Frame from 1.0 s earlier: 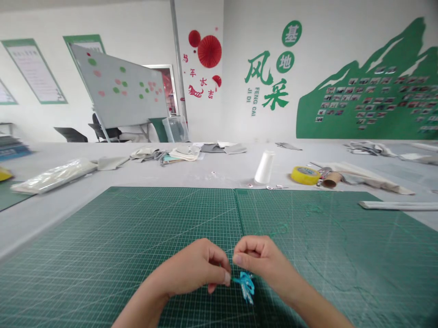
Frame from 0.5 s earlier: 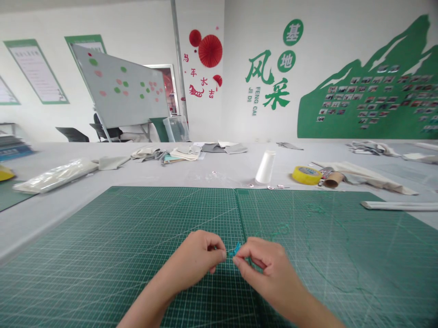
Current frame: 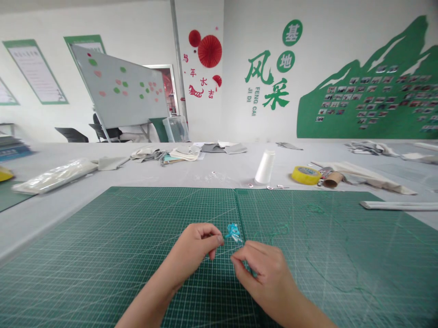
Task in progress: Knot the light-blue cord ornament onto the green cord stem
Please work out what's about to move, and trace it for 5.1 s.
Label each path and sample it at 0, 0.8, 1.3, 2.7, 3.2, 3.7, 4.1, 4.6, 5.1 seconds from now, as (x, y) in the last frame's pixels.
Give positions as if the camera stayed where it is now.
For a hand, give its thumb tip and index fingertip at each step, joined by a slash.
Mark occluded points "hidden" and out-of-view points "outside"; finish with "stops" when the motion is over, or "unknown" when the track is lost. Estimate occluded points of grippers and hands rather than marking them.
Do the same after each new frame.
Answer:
light-blue cord flower ornament with green stem: (233, 233) (245, 257) (247, 287) (234, 231) (247, 274) (245, 281) (239, 258) (233, 234) (236, 236)
left hand: (224, 239)/(223, 249) (232, 258)/(232, 267) (227, 284)/(226, 294) (224, 237)/(221, 247) (232, 276)/(231, 283) (226, 279)/(225, 289) (222, 263)/(221, 274) (223, 238)/(221, 249) (227, 243)/(224, 251)
right hand: (238, 255)/(238, 271) (234, 249)/(239, 256) (231, 255)/(238, 264) (237, 251)/(242, 264) (233, 250)/(238, 257) (231, 255)/(239, 264) (235, 259)/(239, 272) (236, 259)/(238, 274) (235, 247)/(246, 260)

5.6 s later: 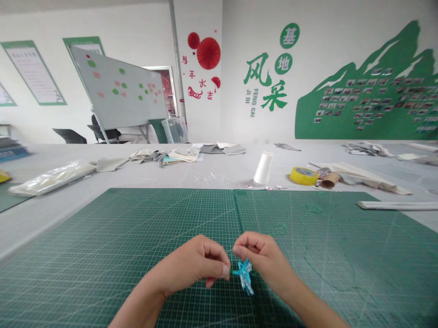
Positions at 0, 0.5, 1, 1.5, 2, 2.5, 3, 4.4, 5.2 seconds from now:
light-blue cord flower ornament with green stem: (244, 274) (244, 281) (234, 249) (232, 236) (231, 230) (244, 266) (245, 284) (232, 233) (239, 235)
left hand: (229, 274)/(227, 282) (223, 277)/(223, 287) (221, 256)/(219, 267) (221, 241)/(219, 251) (224, 235)/(221, 242) (231, 269)/(231, 276) (226, 280)/(226, 291) (224, 237)/(223, 246) (231, 239)/(228, 251)
right hand: (233, 247)/(237, 257) (232, 251)/(238, 261) (234, 257)/(237, 271) (236, 259)/(236, 274) (237, 254)/(239, 267) (234, 248)/(236, 257) (232, 255)/(236, 266) (236, 256)/(235, 271) (240, 241)/(241, 253)

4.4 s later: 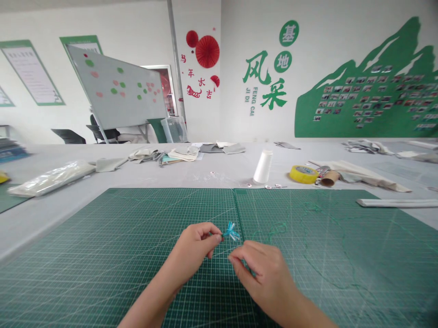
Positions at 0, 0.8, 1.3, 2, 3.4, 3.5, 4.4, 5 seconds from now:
light-blue cord flower ornament with green stem: (231, 232) (238, 234) (239, 236) (236, 227) (245, 299) (244, 296) (230, 245) (229, 233)
left hand: (223, 236)/(222, 245) (230, 238)/(227, 251) (232, 244)/(230, 253) (228, 234)/(226, 243) (220, 290)/(227, 305) (220, 288)/(227, 303) (217, 253)/(219, 266) (215, 239)/(213, 252)
right hand: (236, 255)/(234, 270) (239, 240)/(240, 252) (238, 240)/(239, 253) (238, 238)/(241, 251) (227, 260)/(236, 270) (226, 260)/(236, 269) (230, 258)/(233, 273) (233, 256)/(234, 272)

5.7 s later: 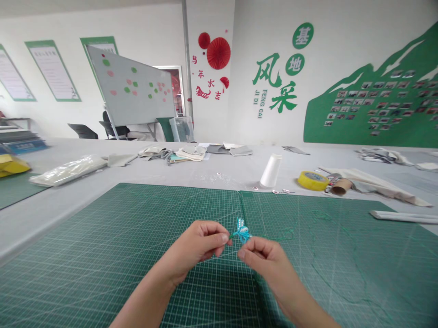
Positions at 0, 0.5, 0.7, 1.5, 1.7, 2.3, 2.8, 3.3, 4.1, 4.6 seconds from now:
light-blue cord flower ornament with green stem: (242, 232) (254, 270) (254, 285) (241, 246) (240, 236) (243, 230) (254, 265) (255, 297) (240, 243) (238, 230)
left hand: (230, 237)/(231, 247) (240, 268)/(238, 279) (235, 280)/(239, 293) (229, 254)/(228, 268) (228, 240)/(224, 254) (230, 236)/(230, 247) (238, 262)/(239, 273) (230, 287)/(240, 302) (226, 246)/(228, 256) (227, 233)/(225, 243)
right hand: (237, 249)/(246, 262) (239, 250)/(242, 259) (238, 251)/(242, 261) (238, 260)/(237, 275) (241, 260)/(240, 275) (239, 248)/(244, 265) (239, 251)/(243, 261) (240, 253)/(247, 264) (240, 265)/(244, 284) (235, 252)/(243, 269)

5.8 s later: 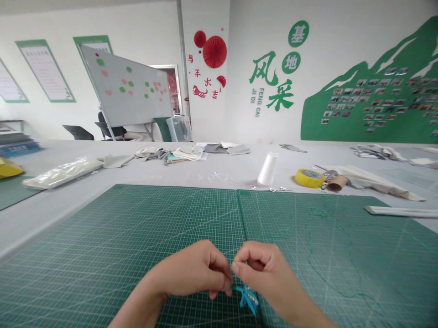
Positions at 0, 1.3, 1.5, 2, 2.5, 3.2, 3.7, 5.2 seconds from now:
light-blue cord flower ornament with green stem: (247, 298) (232, 233) (234, 232) (246, 278) (245, 289) (235, 247) (233, 234) (243, 285)
left hand: (222, 287)/(232, 302) (221, 237)/(219, 246) (222, 236)/(220, 245) (228, 273)/(232, 285) (222, 282)/(230, 296) (220, 250)/(221, 263) (222, 237)/(217, 248) (222, 280)/(224, 289)
right hand: (234, 264)/(237, 279) (237, 262)/(240, 279) (233, 256)/(241, 272) (233, 254)/(238, 265) (233, 257)/(239, 272) (234, 267)/(239, 287) (232, 261)/(236, 279) (232, 256)/(237, 273)

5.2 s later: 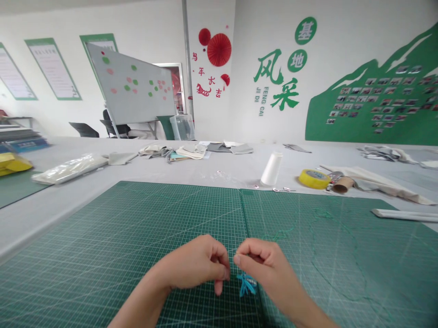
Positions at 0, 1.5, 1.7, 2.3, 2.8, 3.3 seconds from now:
light-blue cord flower ornament with green stem: (246, 283) (248, 264) (250, 286) (245, 285) (237, 240) (238, 226)
left hand: (225, 278)/(227, 287) (230, 263)/(229, 269) (228, 277)/(228, 284) (223, 276)/(225, 285) (223, 244)/(221, 252) (225, 233)/(220, 240)
right hand: (235, 255)/(240, 272) (233, 254)/(238, 265) (235, 254)/(239, 267) (233, 256)/(236, 275) (234, 264)/(234, 280) (234, 250)/(240, 269)

